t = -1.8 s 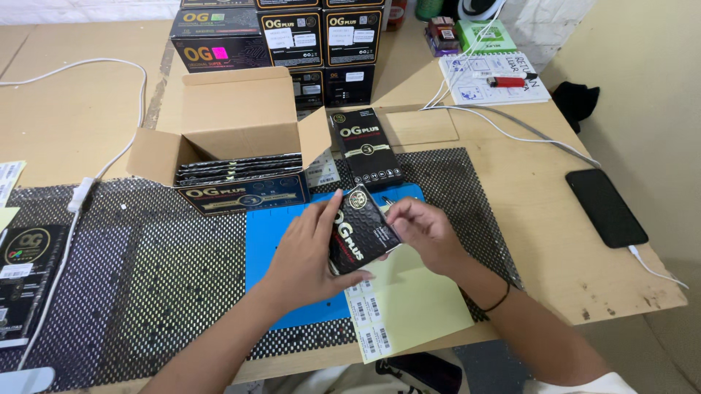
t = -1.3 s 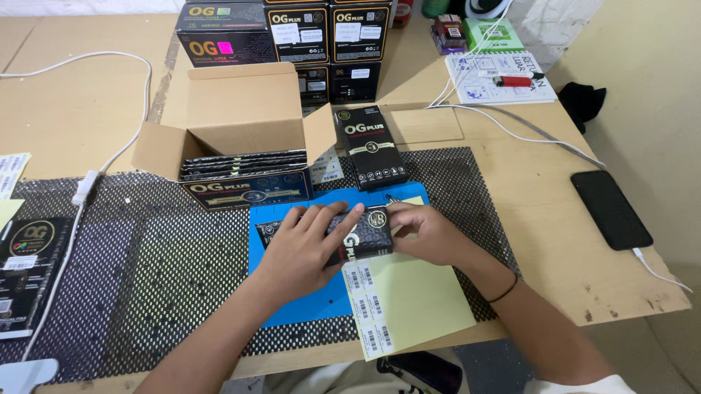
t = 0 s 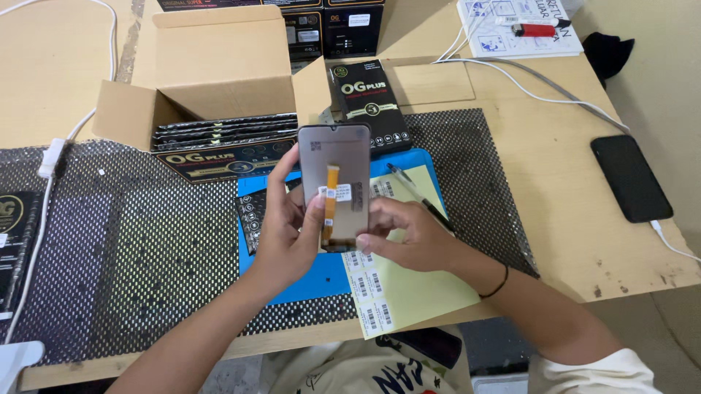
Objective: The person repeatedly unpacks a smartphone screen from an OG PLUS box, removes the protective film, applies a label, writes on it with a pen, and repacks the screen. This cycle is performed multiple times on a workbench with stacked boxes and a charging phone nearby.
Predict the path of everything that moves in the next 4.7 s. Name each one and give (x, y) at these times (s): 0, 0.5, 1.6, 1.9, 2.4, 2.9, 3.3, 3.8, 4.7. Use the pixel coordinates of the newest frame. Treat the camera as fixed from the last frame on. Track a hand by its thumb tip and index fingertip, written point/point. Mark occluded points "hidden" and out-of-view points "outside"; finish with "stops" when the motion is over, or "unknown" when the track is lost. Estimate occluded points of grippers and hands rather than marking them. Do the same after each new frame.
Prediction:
phone screen with orange flex cable: (334, 186) (397, 155) (374, 153) (392, 138) (428, 113) (408, 124) (396, 133) (391, 137) (354, 187)
left hand: (321, 201)/(296, 148) (375, 248)/(384, 233) (378, 237)/(383, 221) (356, 222)/(371, 226) (372, 255)/(370, 213) (377, 290)/(384, 267) (374, 301)/(379, 274) (374, 302)/(378, 277) (368, 237)/(371, 235)
right hand: (360, 241)/(357, 227) (404, 219)/(398, 203) (384, 211)/(378, 195) (399, 196)/(395, 184) (433, 161)/(428, 148) (424, 167)/(413, 151) (415, 176)/(406, 165) (410, 182)/(402, 172) (383, 219)/(359, 199)

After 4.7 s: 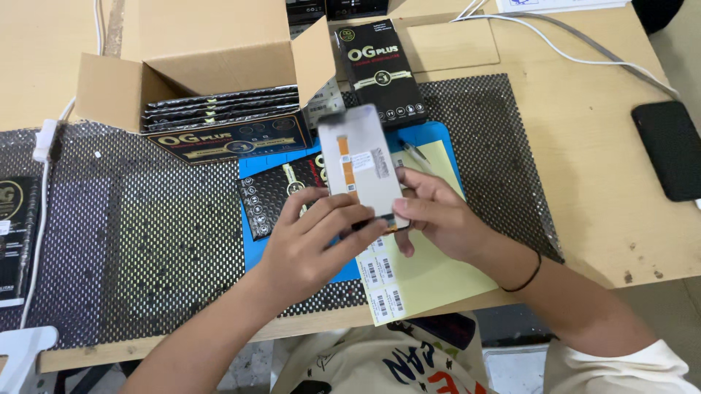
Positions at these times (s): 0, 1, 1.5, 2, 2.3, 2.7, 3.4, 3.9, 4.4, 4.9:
phone screen with orange flex cable: (363, 170) (358, 218) (326, 195) (379, 133) (378, 159) (330, 126) (305, 106) (322, 115) (317, 115) (329, 116)
clear printed protective film: hidden hidden hidden (379, 133) (378, 159) (349, 190) (398, 183) (396, 185) (382, 184) (388, 160)
left hand: (379, 225)/(382, 224) (359, 236)/(365, 239) (255, 204)/(268, 185) (347, 188)/(345, 170) (373, 214)/(364, 193) (353, 190)/(342, 169) (333, 195)/(313, 159) (342, 201)/(325, 166) (338, 194)/(322, 161) (342, 191)/(323, 152)
right hand: (395, 205)/(368, 181) (387, 233)/(381, 234) (376, 202)/(374, 185) (454, 90)/(454, 85) (419, 115)/(427, 104) (383, 228)/(376, 228) (489, 158)/(478, 158) (477, 169)/(463, 163) (464, 172)/(451, 168) (470, 130)/(461, 131)

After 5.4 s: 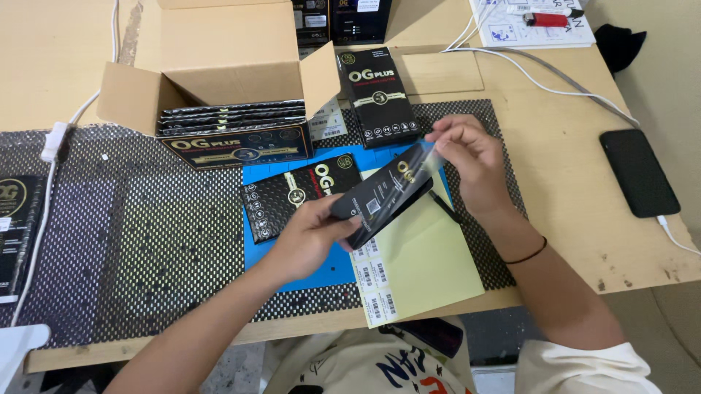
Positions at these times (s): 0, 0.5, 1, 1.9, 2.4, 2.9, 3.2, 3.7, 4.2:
phone screen with orange flex cable: (383, 201) (382, 208) (379, 200) (362, 137) (370, 158) (367, 146) (370, 152) (374, 160) (394, 190)
clear printed protective film: (386, 188) (379, 189) (379, 187) (388, 179) (382, 162) (367, 146) (370, 152) (374, 160) (394, 190)
left hand: (353, 220)/(370, 211) (325, 186)/(350, 199) (316, 181)/(338, 203) (343, 198)/(346, 168) (350, 201)/(353, 176) (341, 187)/(343, 166) (345, 193)/(346, 170) (345, 198)/(347, 174) (345, 203)/(357, 172)
right hand: (439, 142)/(437, 150) (454, 145)/(455, 156) (451, 153)/(450, 159) (463, 148)/(460, 152) (464, 127)/(458, 132) (372, 217)/(349, 202) (388, 183)/(367, 173) (461, 135)/(444, 101) (429, 173)/(443, 166)

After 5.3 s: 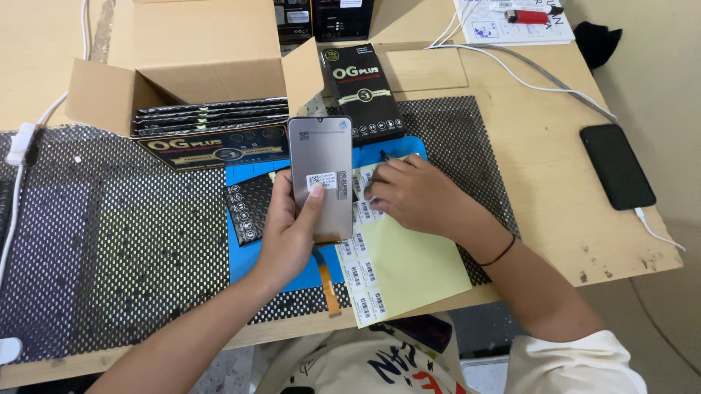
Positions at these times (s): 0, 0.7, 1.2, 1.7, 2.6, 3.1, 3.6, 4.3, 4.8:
phone screen with orange flex cable: (321, 180) (328, 183) (329, 182) (331, 182) (346, 194) (366, 204) (354, 224) (342, 210) (340, 208)
small white barcode label: hidden hidden hidden hidden (375, 188) (364, 195) (355, 211) (333, 196) (332, 194)
black and clear pen: (387, 158) (387, 158) (387, 158) (387, 158) (387, 158) (387, 158) (387, 158) (432, 173) (492, 183)
left hand: (319, 189)/(322, 177) (327, 192)/(329, 180) (326, 191)/(329, 181) (328, 193)/(330, 181) (346, 213)/(340, 194) (364, 231)/(356, 221) (345, 207)/(352, 214) (335, 203)/(328, 174) (314, 196)/(320, 171)
right hand: (367, 206)/(374, 194) (368, 213)/(373, 189) (369, 215)/(376, 193) (369, 216)/(377, 193) (385, 187)/(385, 186) (373, 191)/(379, 190) (369, 206)/(368, 178) (444, 192)/(445, 172) (426, 195)/(438, 189)

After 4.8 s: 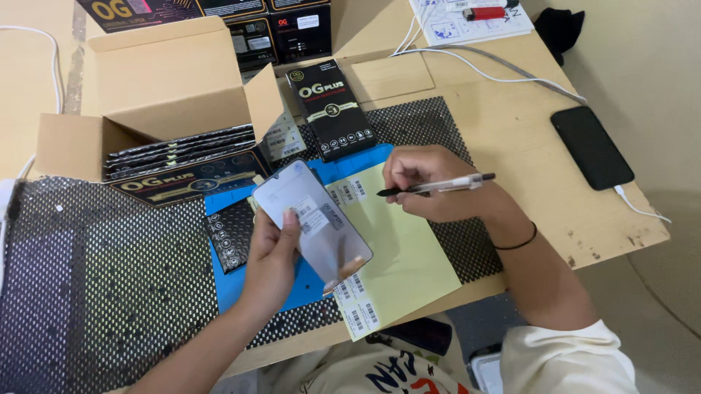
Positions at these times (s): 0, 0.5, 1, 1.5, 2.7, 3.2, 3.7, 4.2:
phone screen with orange flex cable: (313, 223) (331, 224) (333, 226) (328, 225) (327, 228) (326, 227) (317, 229) (343, 241)
small white barcode label: (303, 210) (324, 218) (327, 223) (324, 222) (321, 225) (321, 223) (308, 218) (340, 227)
black and clear pen: (436, 185) (389, 222) (382, 227) (369, 224) (378, 229) (379, 232) (360, 187) (378, 166)
left hand: (285, 215)/(290, 190) (328, 240)/(302, 189) (332, 249)/(301, 195) (328, 246)/(301, 195) (328, 248)/(319, 205) (327, 246)/(316, 203) (302, 219)/(297, 189) (327, 230)/(326, 219)
right hand: (392, 200)/(402, 193) (341, 213)/(364, 218) (343, 207)/(370, 225) (338, 207)/(365, 222) (348, 206)/(371, 223) (346, 209)/(363, 223) (366, 190)/(381, 172) (354, 216)/(333, 180)

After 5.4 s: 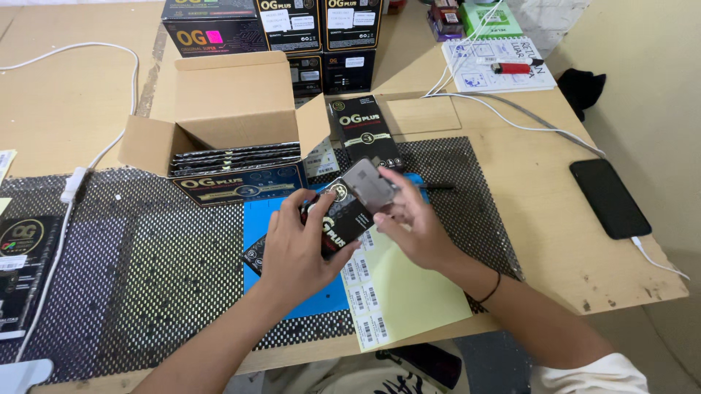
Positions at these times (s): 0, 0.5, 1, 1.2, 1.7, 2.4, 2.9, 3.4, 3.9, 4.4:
black OG PLUS pouch: (312, 231) (326, 228) (236, 142) (227, 136) (239, 158) stops
black OG PLUS pouch: (366, 135) (366, 135) (366, 135) (366, 135) (376, 148) (359, 201) (355, 229) (329, 226) (345, 227) (322, 214)
left hand: (353, 243)/(333, 194) (320, 214)/(319, 191) (226, 142)/(252, 134) (223, 142)/(243, 126) (281, 169)/(269, 153) (335, 221)/(312, 166) (358, 242)/(343, 189) (348, 247)/(364, 206) (365, 256)/(369, 205) (346, 243)/(344, 190)
right hand: (376, 217)/(383, 168) (382, 219)/(374, 192) (390, 200)/(383, 183) (392, 190)/(386, 167) (397, 190)/(381, 161) (362, 255)/(349, 257) (397, 210)/(392, 189) (388, 216)/(378, 205) (395, 208)/(397, 217) (495, 137)/(487, 158)

